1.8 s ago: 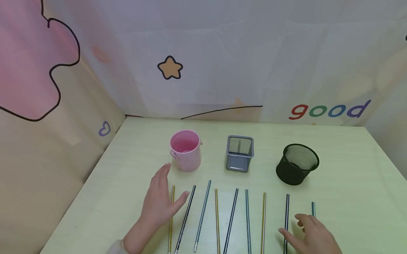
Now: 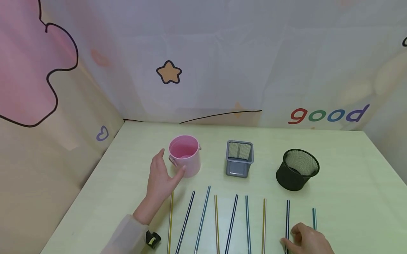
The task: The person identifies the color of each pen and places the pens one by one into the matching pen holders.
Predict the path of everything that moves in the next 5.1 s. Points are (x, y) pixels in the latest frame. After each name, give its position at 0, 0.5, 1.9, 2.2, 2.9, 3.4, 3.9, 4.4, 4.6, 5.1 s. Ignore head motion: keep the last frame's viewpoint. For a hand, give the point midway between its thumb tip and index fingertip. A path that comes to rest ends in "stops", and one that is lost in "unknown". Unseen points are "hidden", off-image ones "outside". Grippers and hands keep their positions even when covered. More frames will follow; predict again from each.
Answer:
dark blue striped pencil: (287, 229) (287, 229) hidden (289, 227) (291, 223) (290, 218) (300, 209) (299, 207) (295, 206) (286, 199)
left hand: (178, 157) (180, 152) (184, 149) stops

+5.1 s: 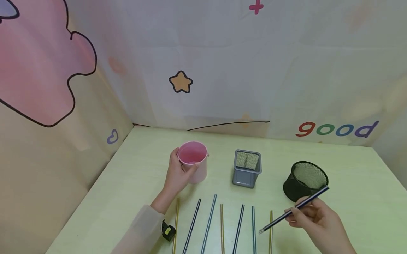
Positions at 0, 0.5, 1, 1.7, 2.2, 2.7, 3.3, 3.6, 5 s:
dark blue striped pencil: (294, 210) (287, 204) (281, 201) (272, 192) (262, 182) (249, 172) (236, 158) (230, 156) (204, 157)
right hand: (289, 202) (281, 197) (275, 194) (266, 188) (257, 180) (245, 171) (232, 158) (227, 155) (210, 154)

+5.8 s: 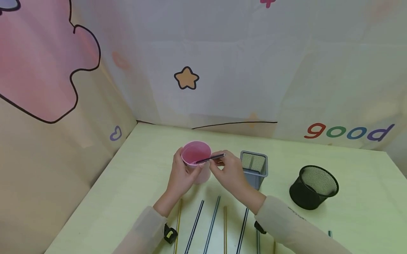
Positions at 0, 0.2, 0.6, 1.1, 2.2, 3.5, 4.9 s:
right hand: (212, 157) (212, 157) (210, 158) (209, 159) (214, 159) (236, 185) (245, 214)

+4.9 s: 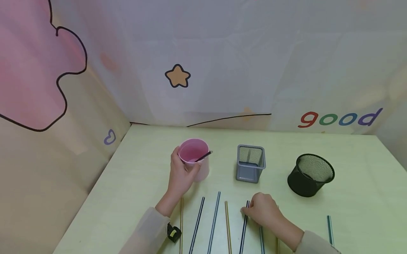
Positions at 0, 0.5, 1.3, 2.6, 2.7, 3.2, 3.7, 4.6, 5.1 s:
dark blue striped pencil: (244, 231) (244, 231) (245, 230) (245, 215) (246, 214) (241, 204) (242, 185) (239, 165) (239, 156)
right hand: (246, 208) (247, 206) (245, 207) (243, 187) (243, 185) (242, 178) (244, 169) (248, 156) (249, 151)

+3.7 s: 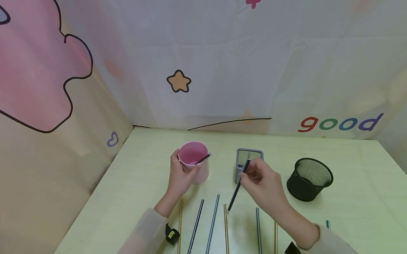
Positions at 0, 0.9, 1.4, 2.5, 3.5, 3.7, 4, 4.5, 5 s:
dark blue striped pencil: (238, 187) (236, 167) (236, 158) (229, 154) (216, 156) (214, 156) (212, 157) (207, 158) (202, 160)
right hand: (242, 171) (246, 158) (247, 154) (242, 150) (228, 153) (226, 152) (223, 152) (217, 153) (213, 156)

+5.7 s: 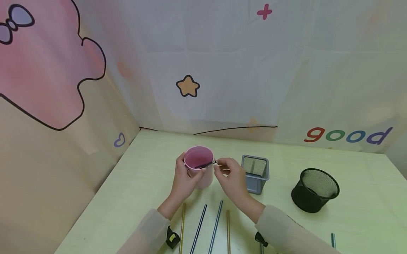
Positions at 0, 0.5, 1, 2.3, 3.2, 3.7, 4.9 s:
dark blue striped pencil: (198, 234) (198, 234) (198, 234) (196, 234) (203, 236) (206, 229) (221, 207)
right hand: (218, 162) (217, 168) (212, 183) (207, 210) (205, 213) (206, 206) (227, 180)

